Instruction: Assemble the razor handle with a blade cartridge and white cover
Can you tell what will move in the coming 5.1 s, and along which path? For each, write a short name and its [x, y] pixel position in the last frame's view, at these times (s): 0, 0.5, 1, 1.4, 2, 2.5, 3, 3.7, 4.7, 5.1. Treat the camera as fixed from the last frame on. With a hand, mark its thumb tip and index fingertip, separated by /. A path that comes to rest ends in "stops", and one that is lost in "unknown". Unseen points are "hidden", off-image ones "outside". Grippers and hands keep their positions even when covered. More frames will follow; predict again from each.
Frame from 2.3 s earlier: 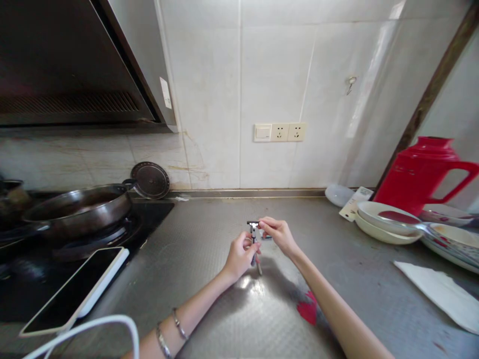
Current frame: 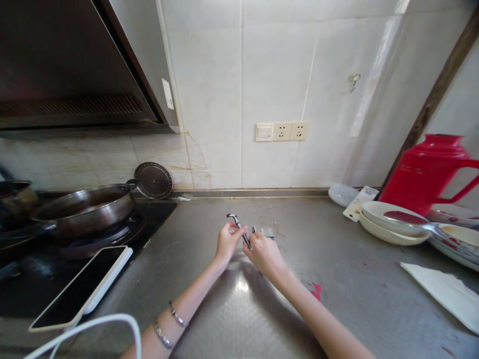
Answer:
black and silver razor handle: [241, 229] [254, 227] [252, 231] [248, 234] [245, 239] [246, 246] stops
green razor blade cartridge: hidden [246, 239] [245, 237] [231, 227] [233, 225] [251, 234] [253, 233] [252, 231] [268, 230] [268, 232]
left hand: [247, 227]/[240, 228] [243, 236]/[244, 235] [248, 243]/[246, 237] [234, 231]/[231, 226] [235, 230]/[232, 225] [251, 244]/[251, 231] [252, 240]/[251, 229] [250, 233]/[251, 237] [246, 228]/[249, 233] [246, 228]/[249, 233]
right hand: [248, 242]/[250, 243] [257, 239]/[260, 249] [253, 242]/[259, 252] [251, 245]/[255, 252] [247, 249]/[251, 252] [255, 230]/[252, 231] [256, 231]/[255, 230] [258, 230]/[255, 227] [273, 229]/[272, 231] [273, 231]/[271, 232]

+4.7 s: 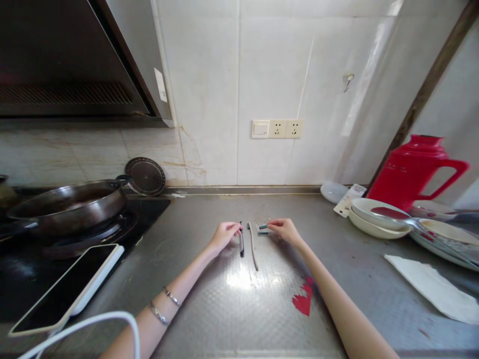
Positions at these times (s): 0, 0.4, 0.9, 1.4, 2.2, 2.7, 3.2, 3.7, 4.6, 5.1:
black and silver razor handle: [241, 241] [241, 241] [241, 241] [242, 238] [247, 227] [252, 228] [309, 230] [312, 235] stops
white toothbrush: [252, 247] [252, 247] [252, 247] [252, 247] [252, 247] [254, 249] [256, 250] [256, 249] [282, 242] [298, 243]
left hand: [241, 224]/[244, 229] [241, 225]/[244, 230] [240, 226]/[243, 230] [247, 250]/[239, 252] [249, 242]/[245, 242] [258, 244]/[250, 244] [253, 249]/[246, 252] [254, 247]/[250, 248] [277, 249]/[273, 251] [285, 248]/[278, 248]
right hand: [268, 226]/[266, 227] [268, 227]/[265, 229] [268, 227]/[265, 228] [269, 224]/[265, 227] [249, 228]/[252, 237] [252, 229]/[254, 239] [309, 233]/[314, 241] [311, 236]/[316, 242] [276, 230]/[282, 245] [290, 226]/[298, 242]

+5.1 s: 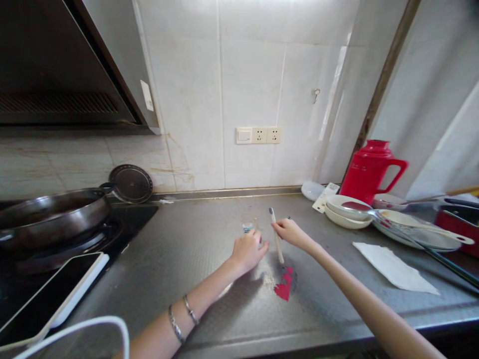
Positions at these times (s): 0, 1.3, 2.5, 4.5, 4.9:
green razor blade cartridge: hidden [249, 228] [266, 234] [313, 229] [313, 229]
white toothbrush: [276, 235] [307, 235] stops
clear plastic cartridge tray: [248, 227] [249, 229] [266, 235] [313, 230] [313, 230]
left hand: [267, 243]/[261, 243] [244, 235]/[246, 221] [262, 241]/[265, 222] [261, 251]/[261, 239] [230, 239]/[232, 231]
right hand: [272, 223]/[279, 237] [299, 227]/[304, 231] [284, 240]/[276, 220] unknown

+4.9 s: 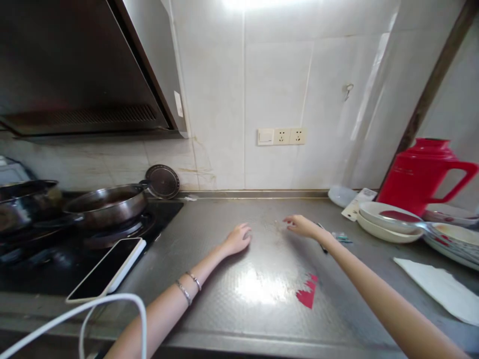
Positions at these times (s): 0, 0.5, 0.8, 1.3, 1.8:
left hand: [249, 237]/[252, 231] [220, 231]/[222, 226] stops

